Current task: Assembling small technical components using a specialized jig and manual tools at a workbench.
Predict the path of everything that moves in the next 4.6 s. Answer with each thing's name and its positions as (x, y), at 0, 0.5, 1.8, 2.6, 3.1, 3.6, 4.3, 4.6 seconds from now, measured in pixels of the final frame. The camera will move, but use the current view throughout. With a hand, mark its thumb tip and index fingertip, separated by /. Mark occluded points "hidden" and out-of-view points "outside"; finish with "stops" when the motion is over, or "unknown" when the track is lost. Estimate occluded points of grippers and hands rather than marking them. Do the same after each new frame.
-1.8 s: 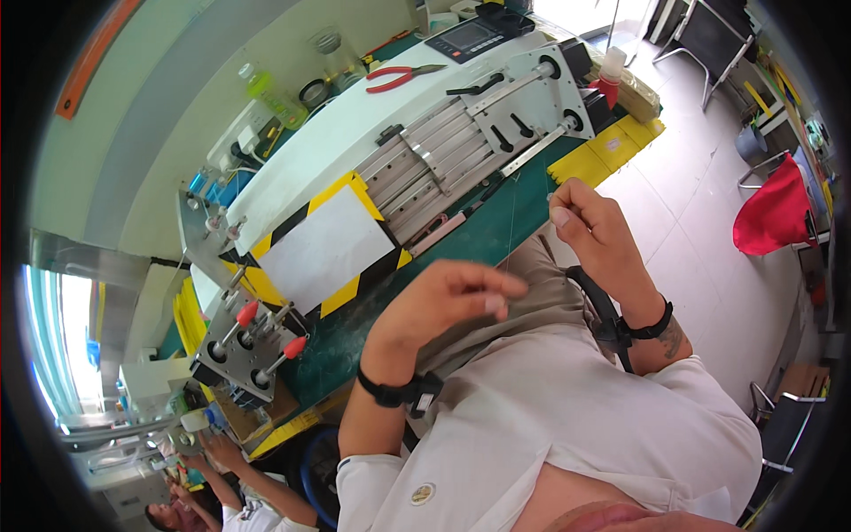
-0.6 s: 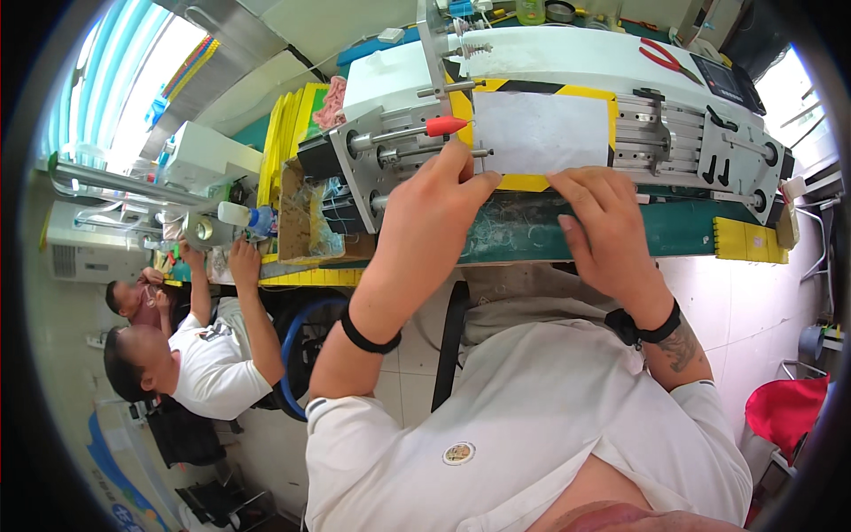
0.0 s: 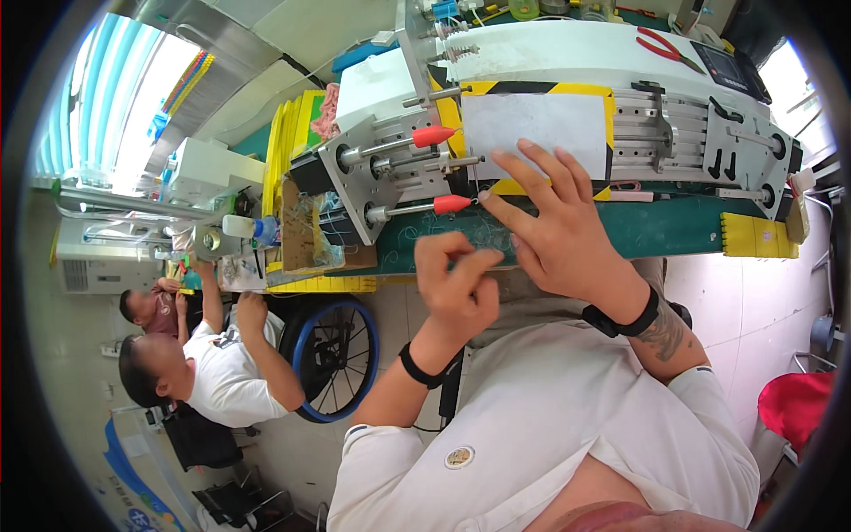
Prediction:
left hand: (480, 264)/(494, 241) (463, 203)/(465, 200) (688, 284)/(720, 251) (701, 254)/(728, 241) (700, 254)/(728, 242) (701, 253)/(729, 241) (774, 254)/(781, 253) (776, 251)/(778, 251)
right hand: (522, 234)/(490, 205) (529, 225)/(494, 192) (763, 278)/(765, 272) (773, 260)/(778, 258) (772, 258)/(773, 260) (776, 255)/(777, 258) (770, 256)/(772, 256) (767, 258)/(770, 258)

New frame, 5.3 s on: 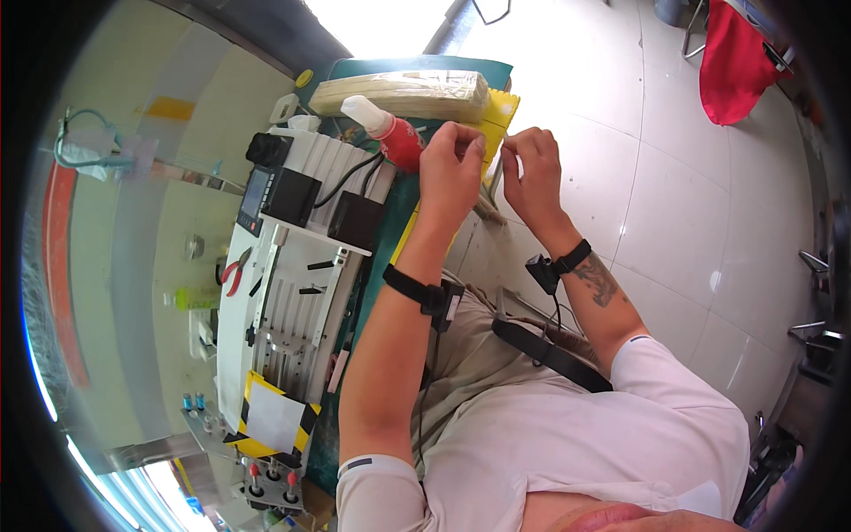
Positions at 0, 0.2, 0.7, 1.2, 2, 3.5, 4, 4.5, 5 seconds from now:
left hand: (481, 142)/(475, 143) (474, 191)/(473, 193) outside/(271, 528) (329, 433)/(321, 423) (289, 296)/(276, 267) (281, 462)/(277, 440) (262, 455)/(259, 442) (288, 468)/(274, 460) (266, 461)/(266, 464)
right hand: (505, 153)/(506, 149) (544, 183)/(550, 183) (762, 440)/(758, 413) (286, 251)/(289, 240) (312, 288)/(331, 292) (261, 428)/(251, 427) (280, 438)/(254, 437) (290, 441)/(262, 440) (290, 435)/(258, 440)

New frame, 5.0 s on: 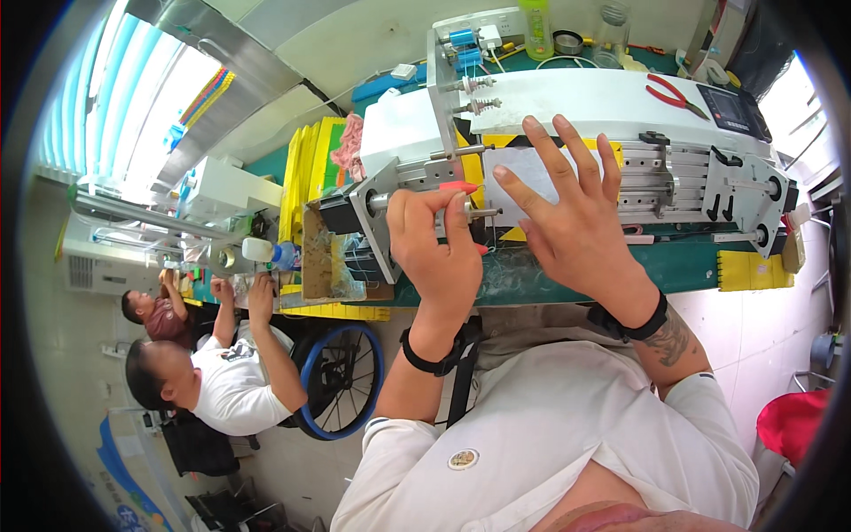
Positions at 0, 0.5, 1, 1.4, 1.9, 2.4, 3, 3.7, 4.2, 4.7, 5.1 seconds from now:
small white glue bottle with green nozzle: (799, 217) (799, 217) (799, 217) (798, 212) (796, 208) (673, 283) (642, 273) (649, 282) (555, 132) (562, 133) (570, 133)
left hand: (461, 198)/(460, 202) (454, 212)/(451, 213) (507, 251)/(504, 259) (585, 335)/(574, 336) (578, 316)/(576, 311) (562, 289)/(563, 281) (567, 288)/(568, 282) (558, 346)/(572, 327) (457, 218)/(456, 217) (501, 243)/(500, 234) (498, 243)/(498, 235)
right hand: (534, 218)/(504, 176) (539, 224)/(506, 178) (584, 256)/(561, 234) (737, 293)/(741, 278) (792, 202)/(804, 201) (679, 287)/(677, 265) (646, 273)/(643, 259) (649, 285)/(643, 259) (554, 128)/(539, 119) (566, 123)/(554, 118) (575, 125)/(565, 119)

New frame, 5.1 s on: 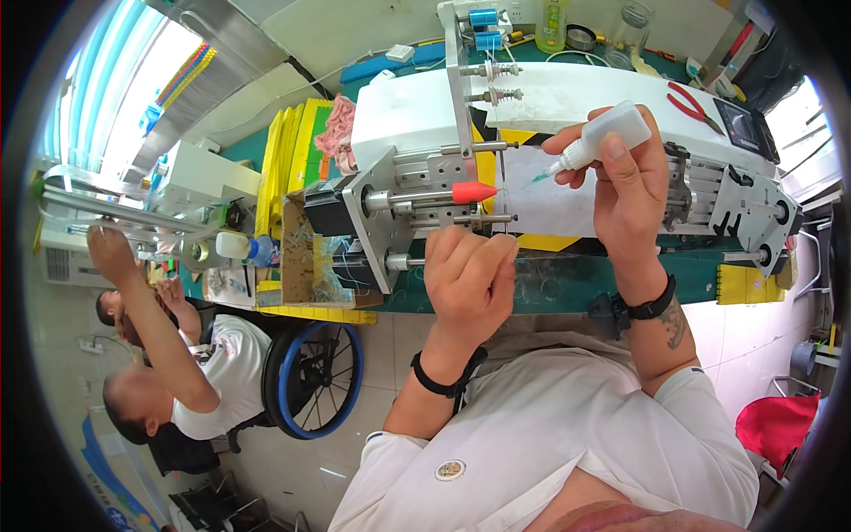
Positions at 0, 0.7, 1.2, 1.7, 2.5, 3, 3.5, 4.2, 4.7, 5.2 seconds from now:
small white glue bottle with green nozzle: (602, 138) (606, 199) (580, 204) (584, 204) (806, 229) (773, 237) (594, 139) (594, 137) (810, 237) (805, 241)
left hand: (507, 250)/(510, 244) (486, 269)/(489, 260) (513, 302)/(515, 298) (512, 297)/(517, 296) (602, 283)/(608, 268) (526, 264)/(508, 252) (503, 235)/(499, 239) (508, 239)/(506, 239) (523, 321)/(508, 319) (608, 269)/(611, 255)
right hand: (615, 132)/(599, 122) (615, 210)/(597, 180) (584, 206)/(572, 190) (590, 205)/(577, 188) (804, 231)/(807, 228) (787, 253)/(785, 210) (598, 139)/(584, 123) (599, 133)/(589, 121) (815, 235)/(809, 217) (811, 252)/(820, 244)

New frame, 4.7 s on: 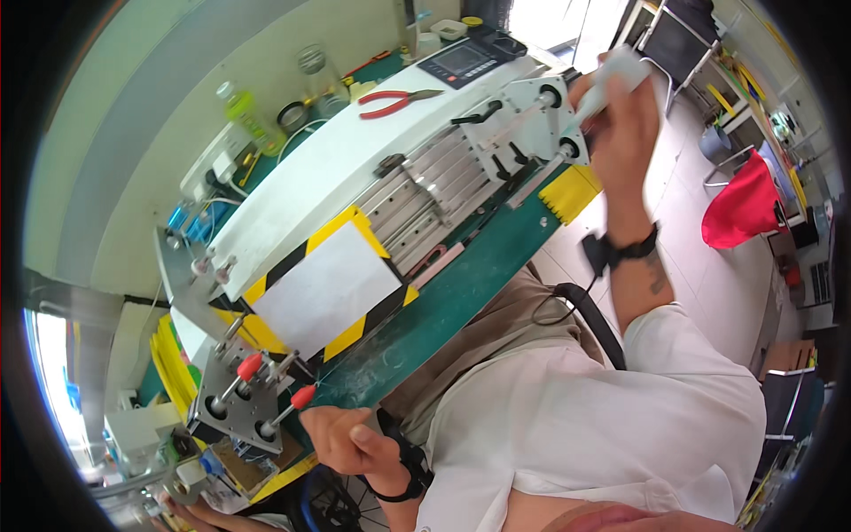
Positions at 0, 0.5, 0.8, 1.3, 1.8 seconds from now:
slim white-handled cutting tool: (441, 263) (441, 263) (457, 265) (451, 267) (473, 303)
left hand: (359, 417)/(363, 413) (437, 294)/(429, 282) (438, 288)/(428, 277) (441, 286)/(435, 283) (475, 316)/(462, 308)
right hand: (605, 79)/(588, 68) (634, 87)/(638, 69) (554, 225)/(543, 224) (504, 262)/(490, 257) (480, 274)/(472, 265)

